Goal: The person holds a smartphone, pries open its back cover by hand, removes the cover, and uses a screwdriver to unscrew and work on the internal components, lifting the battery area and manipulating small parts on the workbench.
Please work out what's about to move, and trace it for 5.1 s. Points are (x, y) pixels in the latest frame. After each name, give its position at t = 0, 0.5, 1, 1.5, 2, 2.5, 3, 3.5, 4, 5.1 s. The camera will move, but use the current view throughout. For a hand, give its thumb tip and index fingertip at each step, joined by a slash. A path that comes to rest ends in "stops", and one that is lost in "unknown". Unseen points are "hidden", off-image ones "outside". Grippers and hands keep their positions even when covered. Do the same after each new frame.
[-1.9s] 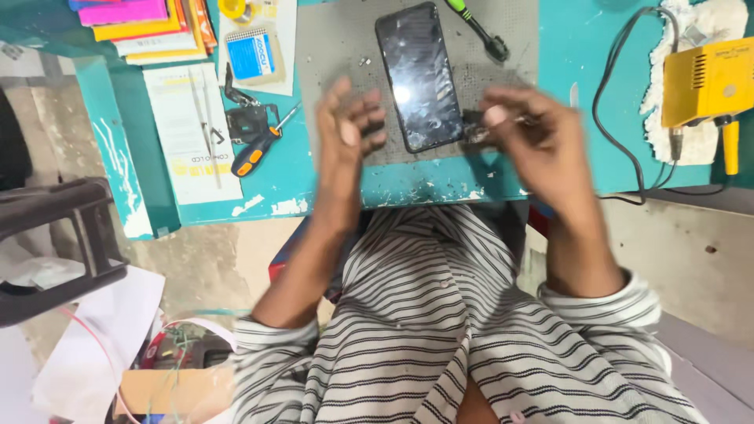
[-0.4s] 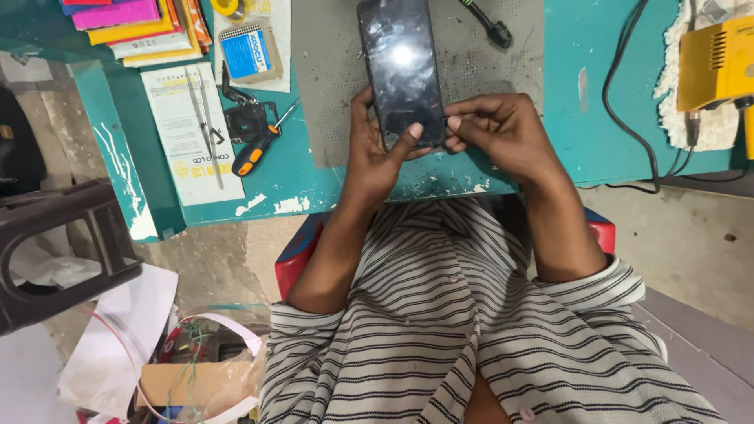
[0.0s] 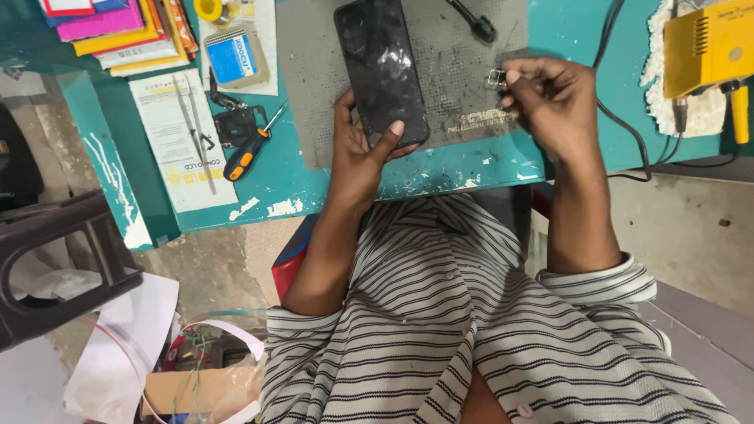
black smartphone: (382, 73) (390, 75) (400, 83) (405, 85) (404, 84) (402, 83) (408, 87) (405, 85) (400, 83) (396, 84)
left hand: (400, 125)/(365, 86) (397, 138)/(368, 74) (405, 143)/(363, 65) (405, 144)/(368, 68) (409, 142)/(367, 63) (404, 141)/(366, 64) (406, 145)/(367, 65) (404, 142)/(365, 65) (402, 142)/(360, 63) (411, 142)/(371, 65)
right hand: (507, 76)/(502, 71) (470, 104)/(468, 74) (435, 126)/(426, 84) (433, 130)/(439, 45) (432, 113)/(441, 53) (431, 110)/(449, 21) (432, 102)/(450, 11) (430, 112)/(445, 25) (429, 110)/(441, 34) (417, 122)/(427, 46)

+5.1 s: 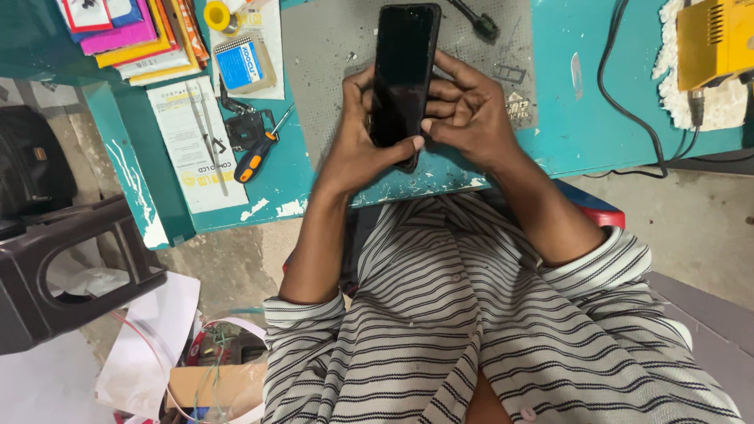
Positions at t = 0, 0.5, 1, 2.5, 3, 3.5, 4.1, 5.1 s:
left hand: (420, 142)/(379, 67) (417, 145)/(375, 67) (424, 145)/(381, 71) (437, 123)/(379, 65) (431, 130)/(389, 56) (435, 135)/(385, 54) (438, 131)/(384, 48) (447, 147)/(384, 50)
right hand: (425, 122)/(435, 46) (426, 122)/(435, 53) (433, 106)/(432, 56) (434, 139)/(449, 110) (450, 152)/(442, 118) (449, 164)/(438, 120) (444, 148)/(439, 112) (430, 111)/(434, 89)

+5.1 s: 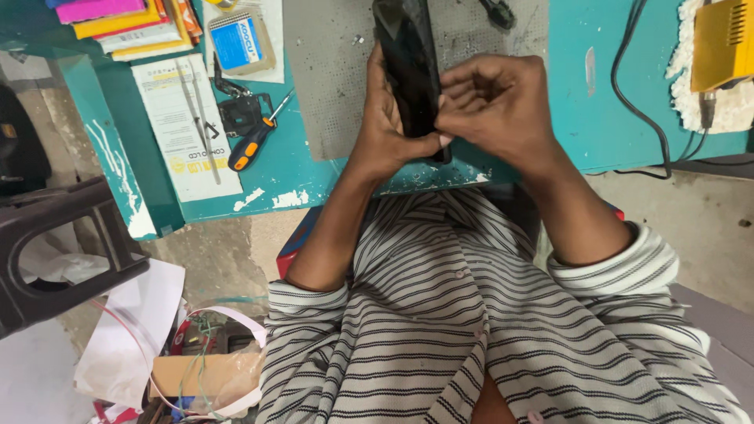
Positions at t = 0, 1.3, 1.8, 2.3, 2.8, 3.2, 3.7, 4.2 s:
black smartphone: (412, 73) (389, 92) (382, 88) (384, 90) (385, 90) (383, 87) (382, 84) (402, 86)
thin metal pry blade: (590, 71) (581, 72) (547, 96) (484, 148) (462, 140) (464, 127) (468, 110) (472, 91)
left hand: (448, 139)/(386, 34) (427, 129)/(382, 73) (420, 121)/(379, 72) (424, 120)/(384, 86) (427, 119)/(386, 86) (429, 119)/(384, 81) (431, 110)/(389, 80) (450, 119)/(394, 60)
right hand: (433, 101)/(438, 78) (589, 89)/(603, 88) (552, 117)/(555, 91) (462, 141)/(477, 136) (456, 147)/(468, 141) (450, 146)/(462, 137) (445, 140)/(455, 137) (467, 94)/(476, 90)

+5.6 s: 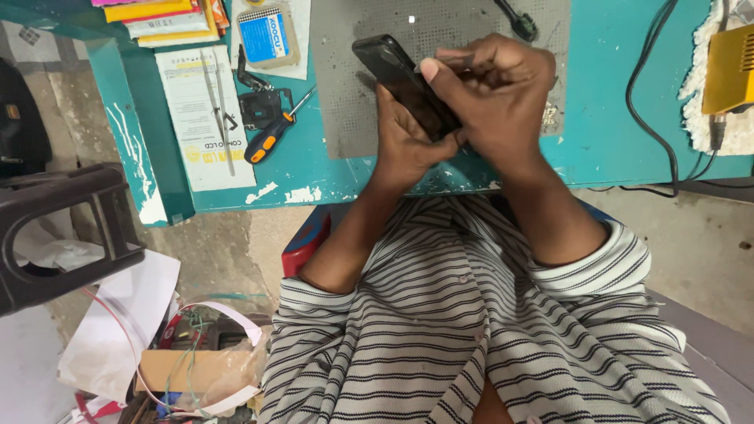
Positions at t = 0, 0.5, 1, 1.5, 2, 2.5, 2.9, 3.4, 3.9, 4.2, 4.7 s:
black smartphone: (415, 94) (406, 89) (387, 74) (385, 77) (416, 97) (405, 90) (392, 88) (394, 94) (390, 94) (390, 94) (390, 86)
thin metal pry blade: (455, 61) (424, 54) (430, 54) (436, 54) (441, 54) (413, 49) (446, 97) (477, 141) (476, 142) (478, 136) (480, 126)
left hand: (456, 132)/(412, 67) (453, 133)/(412, 72) (429, 104)/(414, 78) (452, 127)/(412, 80) (459, 130)/(415, 67) (460, 138)/(415, 72) (458, 132)/(410, 70) (433, 115)/(393, 85) (431, 115)/(389, 84) (431, 113)/(388, 80) (433, 103)/(394, 81)
right hand: (431, 60)/(446, 70) (423, 62)/(433, 63) (398, 100)/(402, 83) (402, 92)/(414, 79) (420, 51)/(438, 62) (412, 57)/(424, 60) (402, 73)/(411, 66) (486, 140)/(497, 142) (471, 144)/(487, 149) (468, 143)/(485, 153) (463, 136)/(470, 141)

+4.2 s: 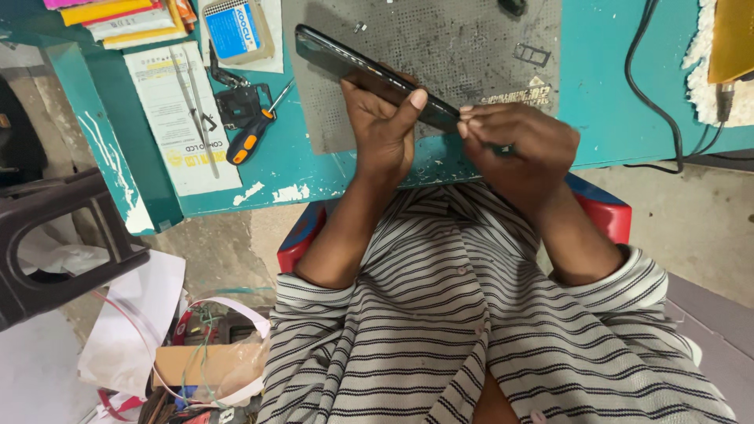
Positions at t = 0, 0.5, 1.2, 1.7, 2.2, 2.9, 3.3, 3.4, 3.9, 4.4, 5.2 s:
black smartphone: (378, 79) (378, 71) (374, 61) (369, 57) (373, 57) (358, 50) (364, 54) (369, 52) (385, 66) (392, 72) (384, 65)
thin metal pry blade: (470, 120) (473, 110) (477, 96) (558, 59) stops
left hand: (422, 97)/(375, 64) (424, 85)/(382, 65) (413, 83)/(375, 50) (404, 91)/(353, 24) (410, 91)/(335, 18) (392, 84)/(334, 12) (408, 84)/(300, 20) (410, 86)/(290, 13) (443, 126)/(318, 3) (420, 112)/(340, 9) (391, 83)/(357, 2)
right hand: (461, 126)/(479, 136) (456, 119)/(463, 125) (484, 91)/(494, 90) (540, 67)/(561, 53) (435, 136)/(434, 107) (422, 135)/(409, 94) (439, 130)/(432, 83) (445, 141)/(432, 92) (441, 136)/(433, 86) (435, 133)/(437, 96) (428, 153)/(424, 111)

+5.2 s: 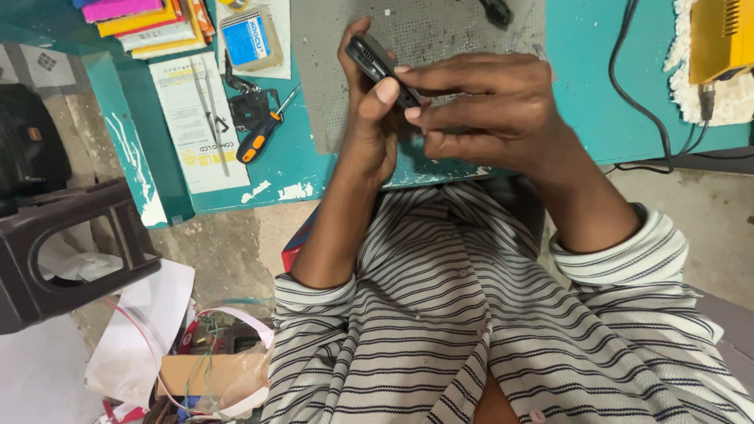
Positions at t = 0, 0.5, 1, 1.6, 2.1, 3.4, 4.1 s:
black smartphone: (384, 75) (360, 66) (363, 68) (374, 74) (374, 74) (367, 81) (395, 79)
thin metal pry blade: (541, 51) (541, 51) (541, 51) (541, 51) (541, 51) (548, 64) (471, 92)
left hand: (391, 92)/(361, 21) (358, 76)/(359, 19) (359, 79)/(365, 23) (380, 95)/(367, 20) (386, 94)/(364, 21) (292, 92)/(377, 51) (336, 77)/(421, 54)
right hand: (425, 155)/(421, 116) (393, 138)/(392, 101) (397, 114)/(399, 79) (412, 125)/(408, 85) (406, 130)/(409, 102) (553, 75)/(567, 49) (463, 89)/(470, 81)

